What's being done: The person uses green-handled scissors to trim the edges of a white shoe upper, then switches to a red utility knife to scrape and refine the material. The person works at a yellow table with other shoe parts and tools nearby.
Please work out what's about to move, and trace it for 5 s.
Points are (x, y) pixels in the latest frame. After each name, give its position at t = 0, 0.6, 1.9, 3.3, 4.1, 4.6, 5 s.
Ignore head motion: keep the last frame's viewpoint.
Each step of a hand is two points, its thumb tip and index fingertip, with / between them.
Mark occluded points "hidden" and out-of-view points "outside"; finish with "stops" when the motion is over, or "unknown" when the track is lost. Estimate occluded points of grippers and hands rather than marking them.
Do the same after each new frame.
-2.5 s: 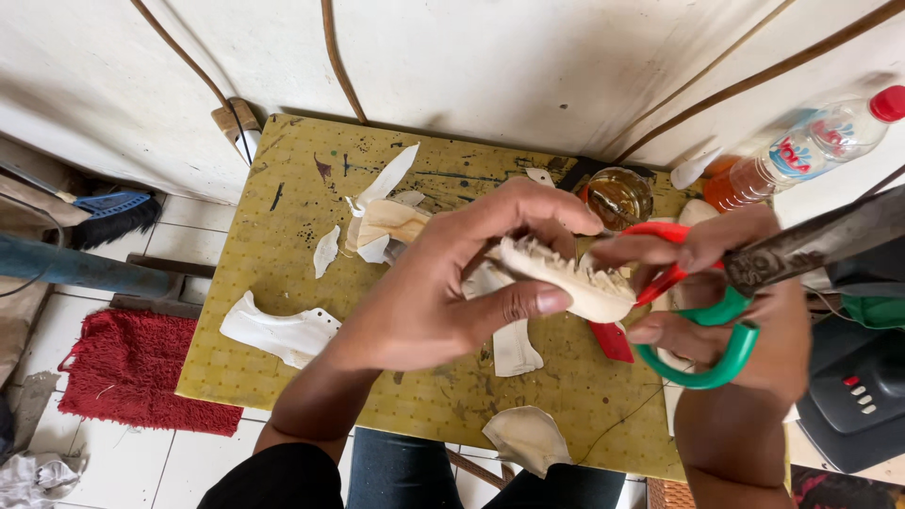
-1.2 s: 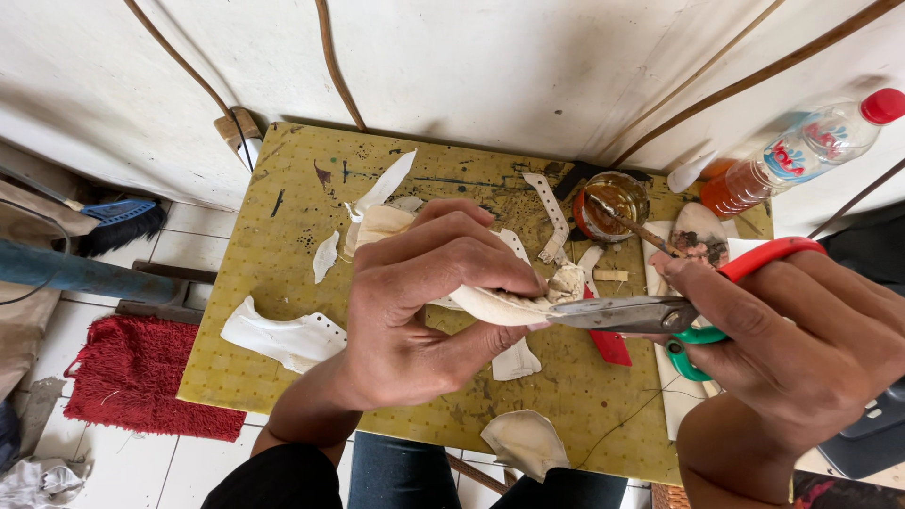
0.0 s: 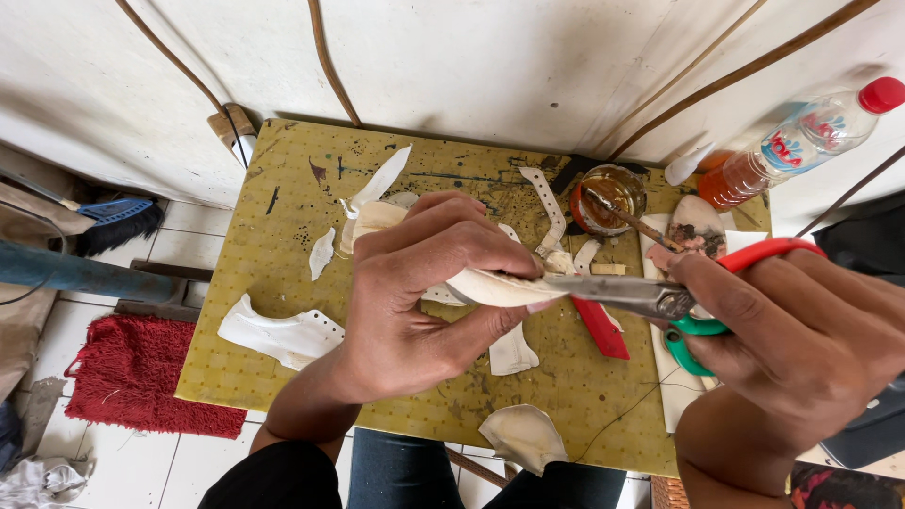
scissors with red and green handles: (682, 301) (681, 303) (687, 306) (687, 319) (677, 323) stops
white shoe upper piece with tongue: (502, 288) (508, 295) (515, 311) (501, 308) stops
left hand: (550, 295)/(536, 282) (549, 346)/(544, 266) (563, 338)/(555, 305) (555, 325)/(550, 298) (560, 325)/(553, 300) (550, 320)/(550, 302) (552, 320)/(551, 303)
right hand: (725, 281)/(670, 250) (667, 327)/(673, 256) (658, 317)/(684, 258) (699, 330)/(682, 263) (689, 357)/(682, 281) (667, 324)/(657, 267) (699, 278)/(671, 279)

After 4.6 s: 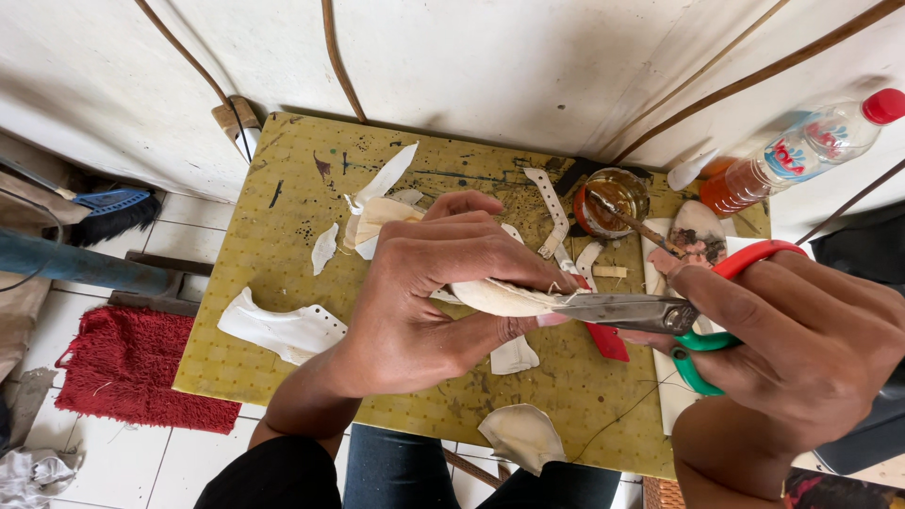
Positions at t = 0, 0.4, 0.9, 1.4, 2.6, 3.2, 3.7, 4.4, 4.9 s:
scissors with red and green handles: (683, 315) (680, 318) (679, 317) (676, 317) (728, 306) (626, 296) (580, 408) (586, 403) (586, 403)
white shoe upper piece with tongue: (506, 298) (507, 302) (506, 304) (507, 296) (606, 342) (386, 362) (419, 458) (440, 490) (474, 472)
cream rounded toe cap piece: (522, 434) (522, 434) (522, 434) (522, 434) (522, 434) (522, 434) (522, 434) (522, 450) (559, 336)
left hand: (563, 317)/(564, 298) (565, 316)/(565, 300) (564, 318)/(561, 301) (546, 300)/(562, 287) (591, 327)/(610, 239) (348, 350)/(357, 329) (377, 453)/(394, 449) outside/(421, 492) (476, 490)/(457, 477)
right hand: (677, 324)/(666, 267) (708, 279)/(679, 280) (639, 329)/(675, 273) (703, 307)/(666, 270) (626, 328)/(643, 296) (587, 305)/(607, 269) (579, 413)/(583, 375) (539, 428)/(526, 402) (591, 332)/(596, 314)

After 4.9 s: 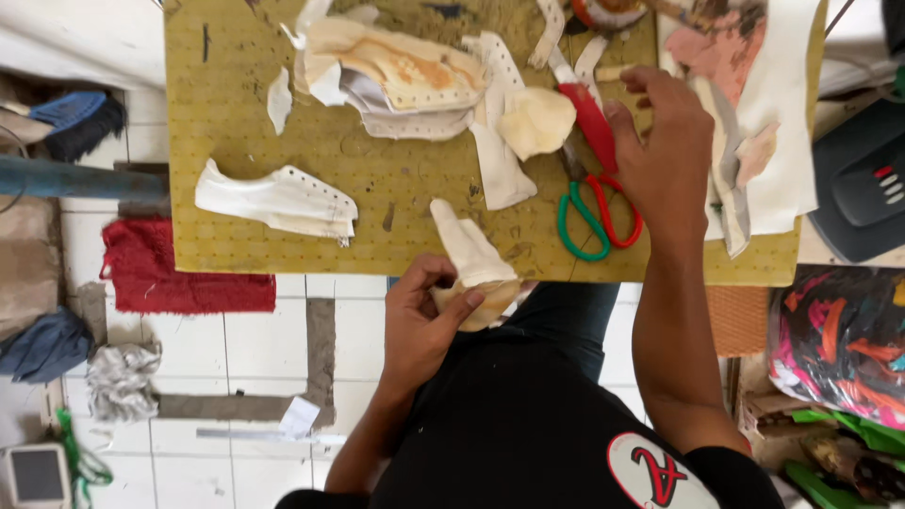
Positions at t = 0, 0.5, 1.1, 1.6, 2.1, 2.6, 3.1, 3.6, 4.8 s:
white shoe upper piece with tongue: (478, 271) (496, 259) (509, 273) (504, 272) (491, 254) (499, 273) (499, 288) (494, 289) (505, 299)
red utility knife: (587, 117) (657, 100) (611, 270) (599, 307) (576, 305) (571, 310) (581, 315) (555, 313) (548, 314)
left hand: (481, 288)/(461, 278) (494, 277)/(484, 268) (522, 293)/(515, 289) (516, 304)/(494, 295) (506, 306)/(476, 279) (517, 302)/(503, 309) (518, 320)/(504, 314) (485, 290)/(484, 295) (502, 292)/(501, 296)
right hand: (611, 104)/(619, 79) (635, 140)/(647, 94) (539, 276)/(546, 284) (535, 301)/(537, 286) (534, 303)/(540, 270) (524, 309)/(533, 277) (531, 304)/(533, 279) (560, 331)/(526, 269) (565, 329)/(520, 274)

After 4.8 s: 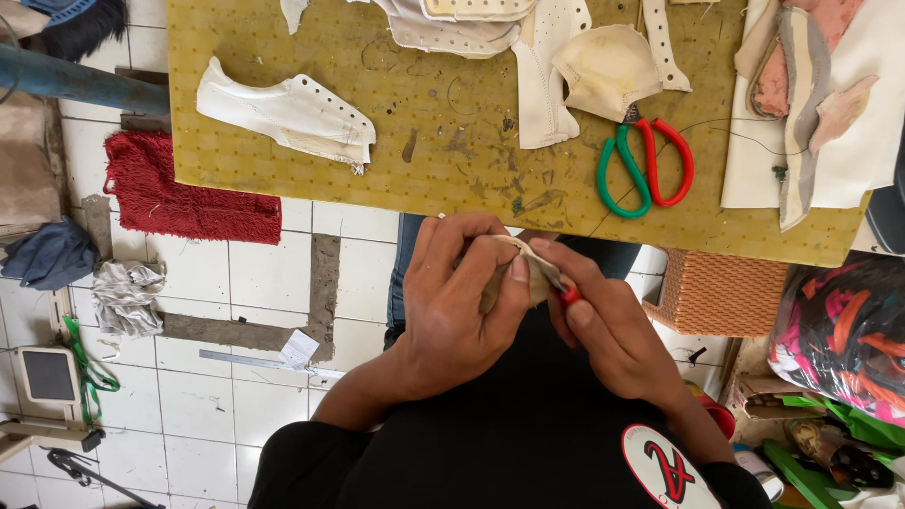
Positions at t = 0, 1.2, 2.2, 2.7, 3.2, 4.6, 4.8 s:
white shoe upper piece with tongue: (523, 266) (529, 293) (531, 281) (524, 269) (529, 269) (527, 254) (521, 251)
red utility knife: (564, 287) (665, 298) (644, 309) (635, 313) (640, 300) (605, 317) (590, 298)
left hand: (522, 257)/(519, 263) (541, 293)/(529, 285) (550, 308)/(531, 291) (536, 289)/(529, 285) (536, 291)/(531, 288) (529, 268)/(526, 264) (516, 258)/(521, 255)
right hand: (581, 304)/(538, 243) (549, 302)/(588, 264) (554, 305)/(609, 290) (547, 296)/(606, 291) (559, 283)/(612, 268) (552, 271)/(623, 263) (549, 270)/(591, 254)

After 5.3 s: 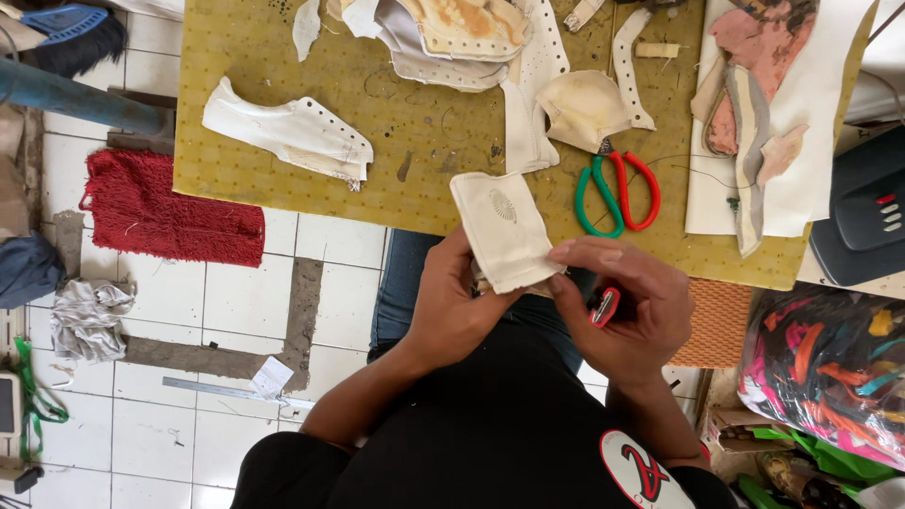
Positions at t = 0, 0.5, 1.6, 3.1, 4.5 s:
white shoe upper piece with tongue: (506, 238) (514, 243) (534, 234) (561, 204) (552, 228)
red utility knife: (605, 305) (635, 281) (644, 237) (625, 232) (606, 244)
left hand: (528, 275)/(519, 223) (532, 276)/(523, 220) (507, 258)/(480, 139) (570, 236)/(574, 203) (572, 242)/(553, 157)
right hand: (537, 274)/(588, 259) (557, 269)/(585, 260) (591, 214)/(638, 206) (575, 230)/(602, 223) (569, 255)/(590, 223)

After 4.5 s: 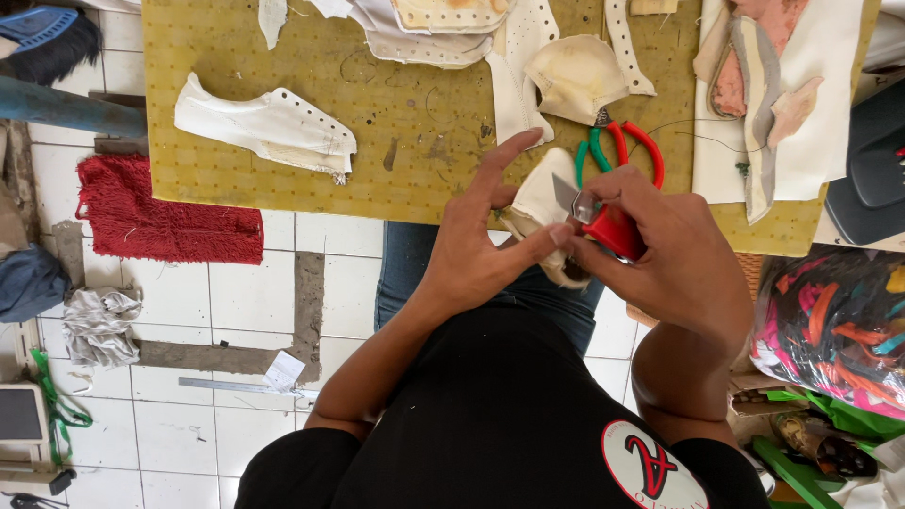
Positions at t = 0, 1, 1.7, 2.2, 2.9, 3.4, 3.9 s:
white shoe upper piece with tongue: (546, 212) (535, 176) (525, 162) (549, 181) (553, 193) (557, 196) (558, 199)
red utility knife: (605, 225) (631, 203) (609, 248) (596, 247) (605, 259) (623, 262) (627, 263)
left hand: (568, 227)/(541, 134) (548, 207)/(536, 205) (532, 197)/(558, 180) (541, 215)/(582, 198) (543, 223)/(586, 204) (545, 226)/(590, 206) (548, 227)/(592, 209)
right hand: (566, 239)/(587, 204) (585, 195)/(624, 186) (588, 261)/(594, 206) (578, 256)/(582, 208) (586, 272)/(586, 216) (603, 275)/(596, 220) (602, 276)/(591, 220)

